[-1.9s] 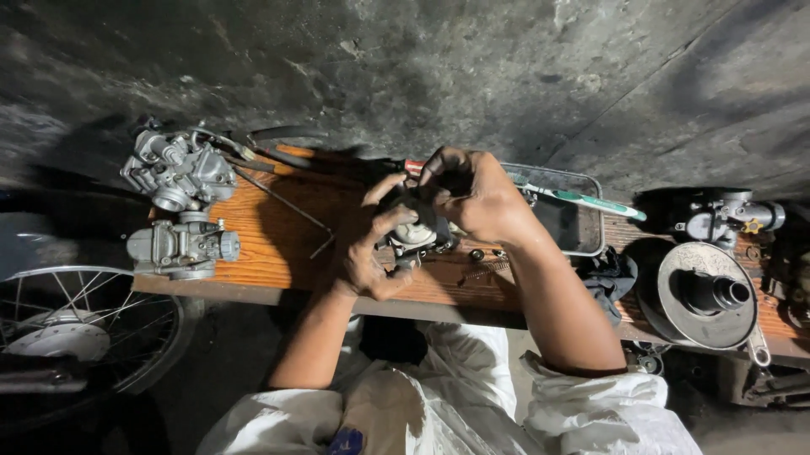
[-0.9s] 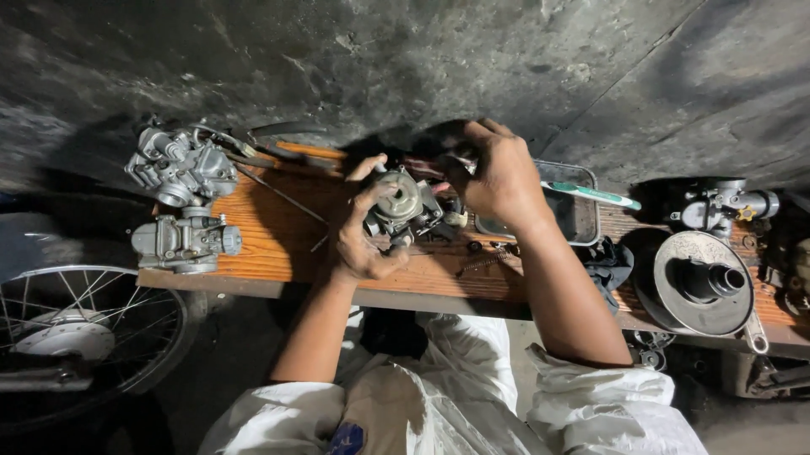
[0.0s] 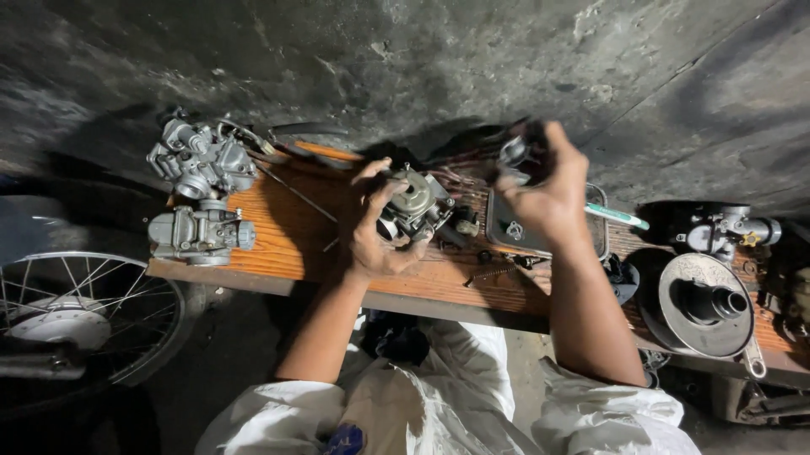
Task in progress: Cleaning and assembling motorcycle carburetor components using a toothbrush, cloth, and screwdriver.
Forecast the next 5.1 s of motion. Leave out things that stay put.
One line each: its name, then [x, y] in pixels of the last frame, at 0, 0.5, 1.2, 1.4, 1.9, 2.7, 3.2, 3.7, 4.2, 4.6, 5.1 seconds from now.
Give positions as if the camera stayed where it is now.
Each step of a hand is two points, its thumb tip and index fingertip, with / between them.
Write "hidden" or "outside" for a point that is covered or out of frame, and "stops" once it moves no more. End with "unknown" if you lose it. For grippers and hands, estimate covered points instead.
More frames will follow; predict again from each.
screwdriver with stars-and-stripes handle: [478, 157] [577, 102] [580, 92] [552, 91] [545, 86] [540, 86] [566, 64] [584, 19] [607, 53] [598, 83] [584, 94]
carburetor with round metal top cap: [414, 205] [426, 211] [433, 208] [430, 208] [430, 208] [431, 209] [434, 213] stops
left hand: [427, 235]/[404, 184] [436, 239]/[419, 188] [439, 243]/[421, 189] [436, 241]/[419, 188] [438, 241]/[418, 187] [436, 243]/[422, 192] [443, 247]/[430, 196] [444, 254]/[432, 196] [439, 244]/[430, 192] [440, 245]/[431, 194] [443, 251]/[436, 197]
right hand: [498, 171]/[514, 139] [600, 88]/[628, 28] [551, 93]/[574, 38] [534, 89]/[559, 41] [542, 86]/[560, 38] [519, 102]/[559, 37] [552, 99]/[559, 6] [547, 106]/[551, 27] [555, 113]/[555, 25] [534, 117]/[563, 19] [537, 107]/[559, 24]

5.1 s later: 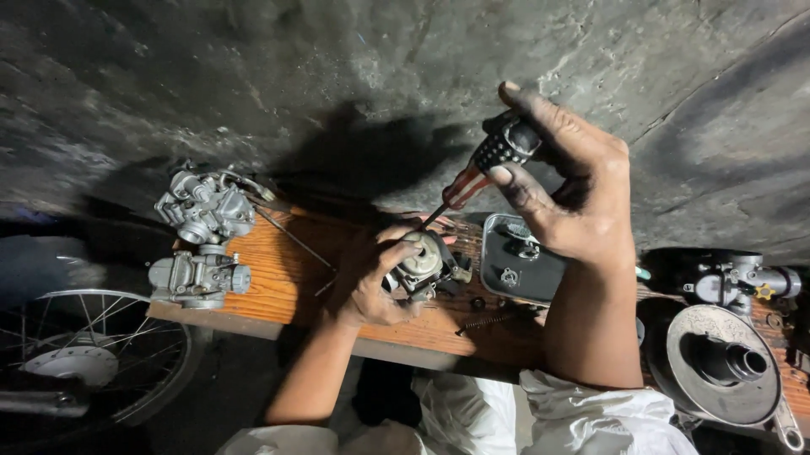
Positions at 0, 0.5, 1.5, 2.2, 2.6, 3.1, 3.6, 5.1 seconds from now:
left hand: [425, 300]/[416, 247] [425, 301]/[415, 246] [422, 304]/[402, 237] [434, 301]/[417, 241] stops
right hand: [494, 166]/[512, 89] [482, 169]/[528, 102] [469, 174]/[495, 105] [487, 169]/[519, 91] [521, 179]/[506, 84] [504, 160]/[504, 82] [503, 166]/[506, 100] [497, 172]/[503, 88]

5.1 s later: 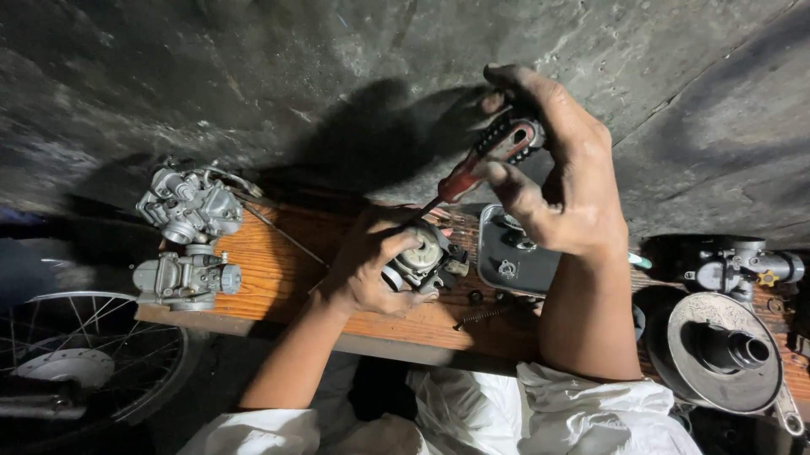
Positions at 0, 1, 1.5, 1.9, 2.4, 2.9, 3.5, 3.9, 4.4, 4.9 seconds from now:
right hand: [495, 168]/[499, 75] [463, 184]/[497, 97] [463, 173]/[502, 99] [469, 167]/[503, 85] [479, 164]/[502, 75] [491, 173]/[497, 80] [469, 178]/[497, 86] [486, 172]/[499, 80] [490, 165]/[497, 80] [480, 182]/[494, 87]

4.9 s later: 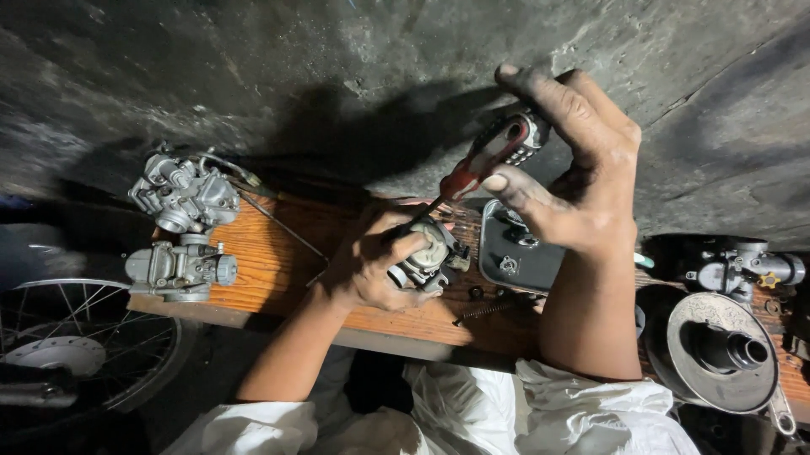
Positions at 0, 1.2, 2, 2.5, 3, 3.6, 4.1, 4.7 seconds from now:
right hand: [493, 176]/[511, 77] [490, 171]/[511, 75] [495, 156]/[510, 77] [483, 161]/[516, 58] [528, 161]/[526, 52] [510, 159]/[518, 63] [512, 155]/[519, 65] [496, 167]/[509, 88]

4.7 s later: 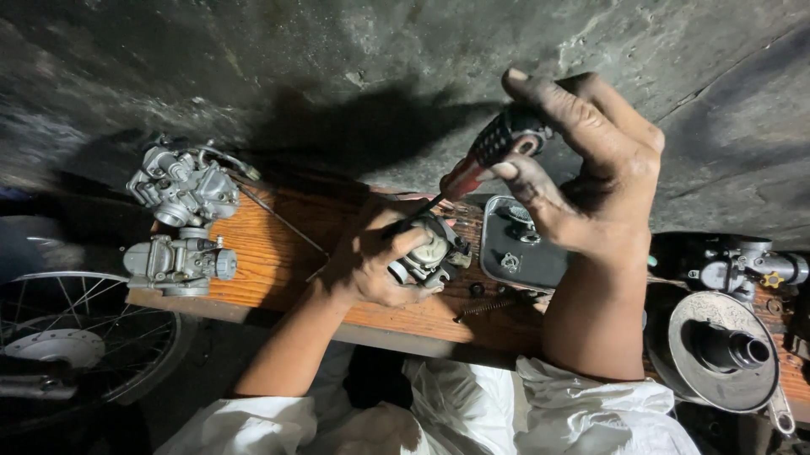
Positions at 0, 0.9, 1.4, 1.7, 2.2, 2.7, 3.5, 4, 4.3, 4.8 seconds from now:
right hand: [502, 162]/[517, 81] [524, 154]/[520, 53] [540, 157]/[520, 60] [495, 152]/[533, 72] [492, 149]/[526, 72] [491, 154]/[523, 80] [518, 158]/[522, 52] [503, 167]/[524, 43] [481, 172]/[516, 81] [479, 164]/[512, 70]

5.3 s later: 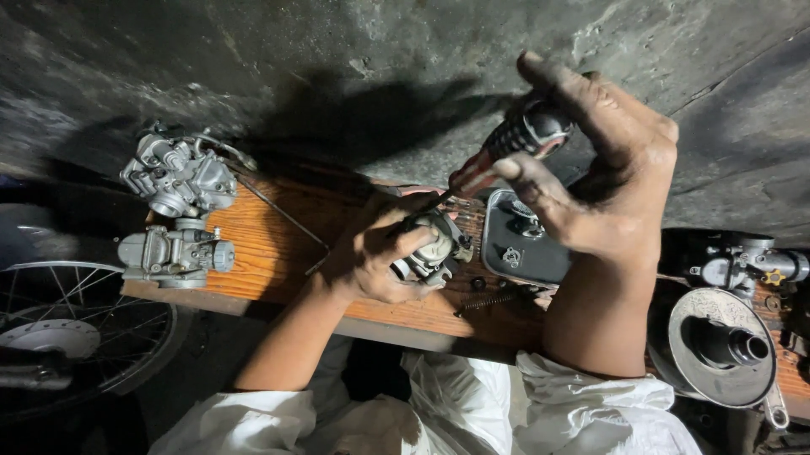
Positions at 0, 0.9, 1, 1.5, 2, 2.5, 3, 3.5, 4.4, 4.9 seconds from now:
right hand: [497, 157]/[537, 62] [544, 166]/[534, 58] [540, 160]/[526, 59] [530, 140]/[536, 61] [520, 145]/[530, 88] [542, 169]/[545, 65] [498, 167]/[528, 94] [490, 153]/[533, 79] [528, 160]/[533, 76] [513, 141]/[531, 81]

